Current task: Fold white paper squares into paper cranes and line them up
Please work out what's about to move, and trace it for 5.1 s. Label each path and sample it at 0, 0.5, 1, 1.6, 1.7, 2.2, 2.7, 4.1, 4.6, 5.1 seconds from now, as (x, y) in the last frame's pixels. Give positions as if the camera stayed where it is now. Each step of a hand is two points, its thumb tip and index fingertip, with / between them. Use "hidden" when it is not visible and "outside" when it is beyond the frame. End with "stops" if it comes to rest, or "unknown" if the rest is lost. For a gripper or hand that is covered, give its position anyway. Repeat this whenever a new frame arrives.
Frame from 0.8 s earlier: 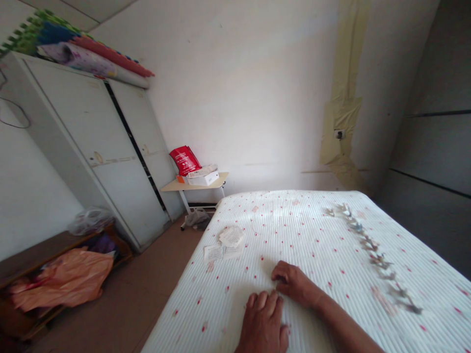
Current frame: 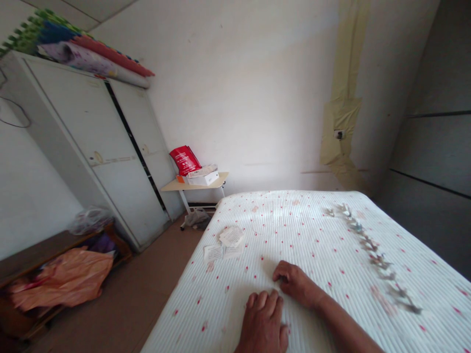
small folded white paper: (276, 285) (276, 285) (278, 277) (279, 278) (280, 279) (282, 275) (281, 273) (275, 270) (275, 273) (275, 276)
left hand: (293, 329)/(286, 299) (293, 329)/(285, 300) (282, 302)/(283, 300) (280, 289)/(280, 286) (280, 288)/(280, 287) (273, 279)/(278, 287) (276, 280)/(280, 269) (273, 274)/(275, 267) (271, 274)/(274, 267) (273, 269)/(271, 271)
right hand: (288, 286)/(276, 285) (285, 286)/(275, 285) (287, 280)/(275, 276) (288, 276)/(281, 277) (287, 278)/(281, 278) (284, 279)/(280, 274) (282, 274)/(280, 267) (280, 276)/(276, 271) (282, 276)/(278, 272) (276, 275)/(276, 276)

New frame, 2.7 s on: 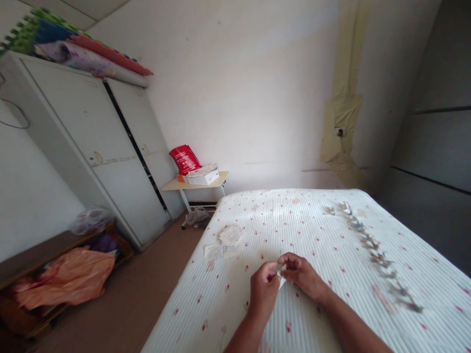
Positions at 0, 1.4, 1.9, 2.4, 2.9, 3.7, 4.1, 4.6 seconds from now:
left hand: (276, 278)/(280, 267) (273, 273)/(275, 266) (271, 273)/(274, 266) (273, 268)/(271, 270) (272, 275)/(273, 269) (273, 275)/(273, 257) (271, 277)/(277, 269) (272, 279)/(280, 278)

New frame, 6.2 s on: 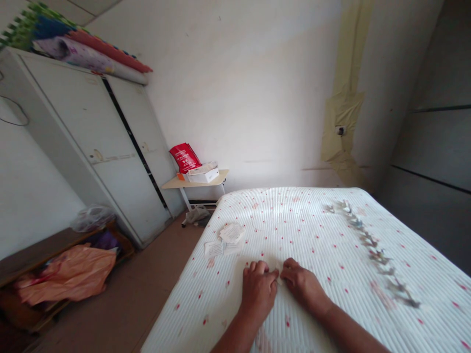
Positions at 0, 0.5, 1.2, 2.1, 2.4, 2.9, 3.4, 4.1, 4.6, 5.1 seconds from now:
right hand: (286, 273)/(283, 284) (290, 285)/(278, 281) (290, 280)/(281, 281) (287, 271)/(285, 277) (284, 270)/(285, 276) (280, 269)/(281, 275) (281, 267)/(282, 273) stops

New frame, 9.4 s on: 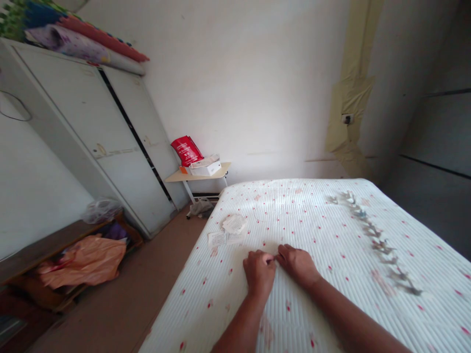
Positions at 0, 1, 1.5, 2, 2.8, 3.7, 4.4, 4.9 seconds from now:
left hand: (270, 261)/(274, 260) (274, 270)/(280, 263) (274, 270)/(279, 265) (275, 271)/(280, 260) (275, 271)/(280, 262) (272, 277)/(279, 269) (269, 271)/(275, 264) (271, 272)/(279, 261)
right hand: (279, 254)/(282, 257) (282, 254)/(283, 258) (279, 254)/(279, 255) (280, 248)/(283, 256) (277, 241)/(282, 254) (280, 250)/(283, 257) stops

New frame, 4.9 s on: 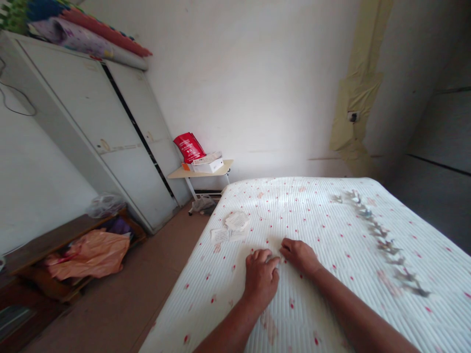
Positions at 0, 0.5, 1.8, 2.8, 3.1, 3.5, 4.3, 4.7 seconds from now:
left hand: (274, 270)/(283, 258) (285, 276)/(290, 261) (284, 264)/(286, 265) (280, 267)/(289, 263) (281, 267)/(289, 263) (280, 274)/(289, 262) (280, 275)/(286, 269) (280, 272)/(287, 265)
right hand: (284, 248)/(286, 253) (284, 249)/(285, 251) (287, 251)/(283, 250) stops

